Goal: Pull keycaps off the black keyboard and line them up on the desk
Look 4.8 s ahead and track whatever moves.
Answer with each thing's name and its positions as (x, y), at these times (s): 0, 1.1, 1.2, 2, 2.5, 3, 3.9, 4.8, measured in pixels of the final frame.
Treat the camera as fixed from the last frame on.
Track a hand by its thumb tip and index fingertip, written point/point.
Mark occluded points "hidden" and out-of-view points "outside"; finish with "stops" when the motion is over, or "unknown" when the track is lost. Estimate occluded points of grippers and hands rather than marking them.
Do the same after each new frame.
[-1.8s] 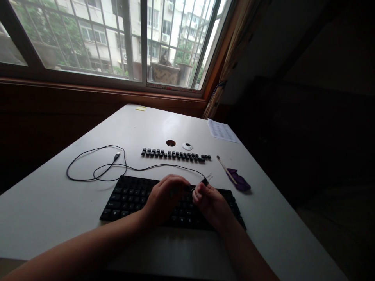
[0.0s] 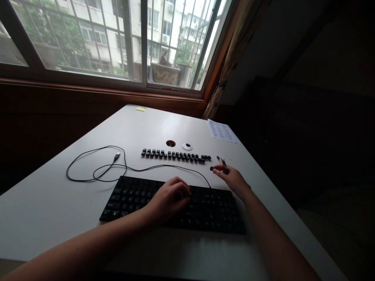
keycap puller with black handle: (225, 169) (220, 171) (220, 170) (221, 172) (223, 171) (220, 173) (216, 166) (228, 160)
black keycap: (212, 169) (211, 168) (211, 167) (211, 167) (212, 168) (212, 167) (208, 162) (207, 162)
right hand: (214, 171)/(214, 169) (216, 170)/(211, 166) (215, 170)/(211, 166) (215, 170)/(211, 168) (219, 171)/(214, 166) (217, 173)/(213, 167) (213, 165)/(209, 160) (224, 160)/(226, 159)

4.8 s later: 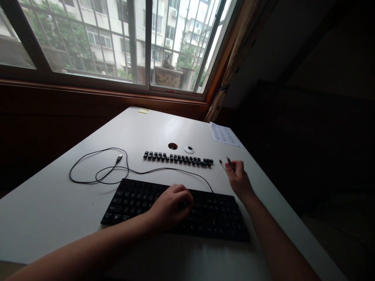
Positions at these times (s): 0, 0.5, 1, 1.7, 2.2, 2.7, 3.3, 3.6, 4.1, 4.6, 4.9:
keycap puller with black handle: (231, 164) (253, 182) (236, 189) (225, 191) (221, 196) (226, 191) (220, 188) (219, 190) (230, 187) (229, 198) (217, 201)
black keycap: hidden hidden hidden hidden hidden (211, 200) (203, 193) (204, 197) (203, 195) (199, 191) (201, 192)
left hand: (189, 206)/(193, 207) (195, 222)/(202, 217) (206, 237)/(215, 224) (210, 237)/(219, 223) (208, 237)/(218, 223) (209, 239)/(218, 223) (204, 195)/(203, 192) (205, 200)/(205, 196) (203, 197)/(202, 193) (201, 192)/(197, 186) (201, 193)/(198, 186)
right hand: (227, 165)/(229, 163) (261, 178)/(251, 179) (239, 186)/(230, 183) (216, 195)/(217, 196) (212, 198)/(213, 198) (217, 194)/(218, 196) (207, 192)/(208, 192) (209, 195)/(210, 195) (221, 187)/(222, 190) (219, 193)/(214, 196) (203, 198)/(201, 189)

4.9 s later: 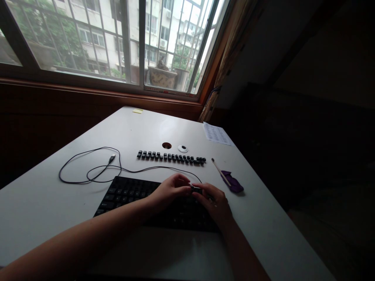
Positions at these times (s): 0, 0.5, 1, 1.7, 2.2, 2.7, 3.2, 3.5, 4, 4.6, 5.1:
keycap puller with black handle: (208, 197) (224, 180) (214, 167) (218, 173) (218, 172) (213, 168) (212, 167) (215, 167) (214, 173) (210, 170) (213, 168)
black keycap: (193, 188) (209, 174) (207, 168) (208, 168) (206, 168) (207, 167) stops
left hand: (193, 189)/(190, 183) (194, 193)/(193, 188) (193, 196)/(193, 194) (192, 197)/(194, 197) stops
right hand: (195, 194)/(193, 185) (211, 178)/(210, 172) (209, 169)/(207, 166) (214, 173)/(209, 166) (213, 172)/(209, 164) (208, 168)/(207, 165) (208, 168)/(206, 164) (211, 168)/(209, 163) (213, 173)/(207, 165) (210, 171)/(206, 162) (211, 168)/(208, 159)

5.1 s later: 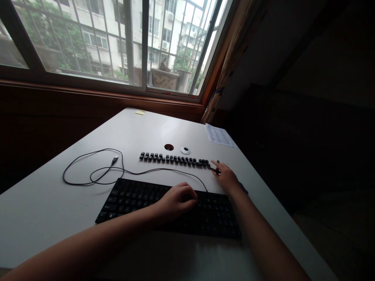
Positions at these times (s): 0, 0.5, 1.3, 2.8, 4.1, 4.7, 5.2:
keycap puller with black handle: (216, 170) (237, 175) (222, 190) (217, 194) (217, 200) stops
black keycap: hidden hidden hidden (201, 199) (201, 208) (202, 210) (202, 213)
left hand: (196, 203)/(198, 202) (197, 213)/(202, 211) (203, 234)/(211, 218) (199, 207)/(202, 198) (202, 211)/(199, 204) (202, 212)/(202, 204) (201, 218)/(202, 209)
right hand: (214, 171)/(211, 161) (232, 174)/(230, 177) (217, 192)/(213, 192) (209, 197)/(207, 197) (215, 203)/(212, 204) (216, 202)/(212, 206) (216, 206)/(212, 210)

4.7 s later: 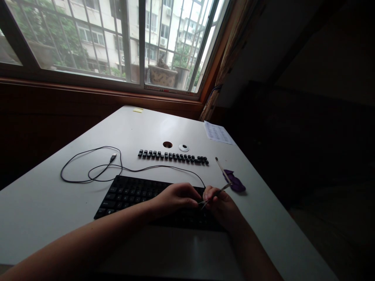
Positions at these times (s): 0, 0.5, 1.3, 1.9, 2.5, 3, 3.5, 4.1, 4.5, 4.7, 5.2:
keycap puller with black handle: (216, 194) (216, 196) (222, 198) (210, 206) (208, 202) (209, 201) (218, 185) (218, 166) stops
black keycap: (200, 205) (200, 208) (198, 199) (196, 202) (197, 200) (196, 199) (206, 185) (214, 169) stops
left hand: (199, 207)/(200, 199) (199, 213)/(200, 204) (199, 205)/(199, 189) (199, 211)/(201, 194) (196, 206)/(197, 186) (197, 204)/(197, 182) (196, 196)/(196, 184) (197, 199)/(197, 194) stops
right hand: (213, 197)/(210, 201) (213, 201)/(210, 204) (211, 202)/(208, 198) (202, 209)/(194, 199) (199, 204)/(196, 199) (200, 203)/(196, 199) (207, 187)/(206, 183) (216, 171)/(214, 168) (217, 170)/(216, 165) stops

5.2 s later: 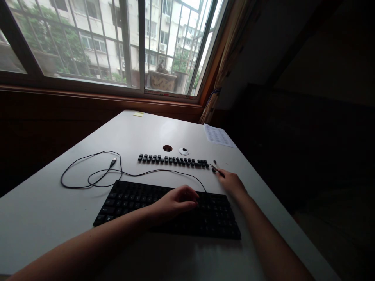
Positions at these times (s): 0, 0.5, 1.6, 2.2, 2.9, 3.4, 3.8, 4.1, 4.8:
keycap puller with black handle: (220, 172) (218, 168) (216, 168) (215, 168) (216, 168) (227, 167) (241, 180) (244, 193) (221, 195)
left hand: (198, 206)/(198, 199) (198, 206)/(198, 200) (197, 206)/(198, 199) (198, 206)/(199, 200) (198, 206)/(199, 200) (197, 208)/(199, 202) (199, 228)/(209, 224) (205, 242)/(215, 228) (217, 243)/(226, 226)
right hand: (218, 174)/(215, 169) (216, 169)/(214, 165) (214, 170)/(212, 165) (213, 170)/(211, 165) (213, 170)/(211, 165) (222, 165)/(218, 165) (234, 180)/(229, 184) (232, 191)/(234, 192) (215, 198)/(217, 199)

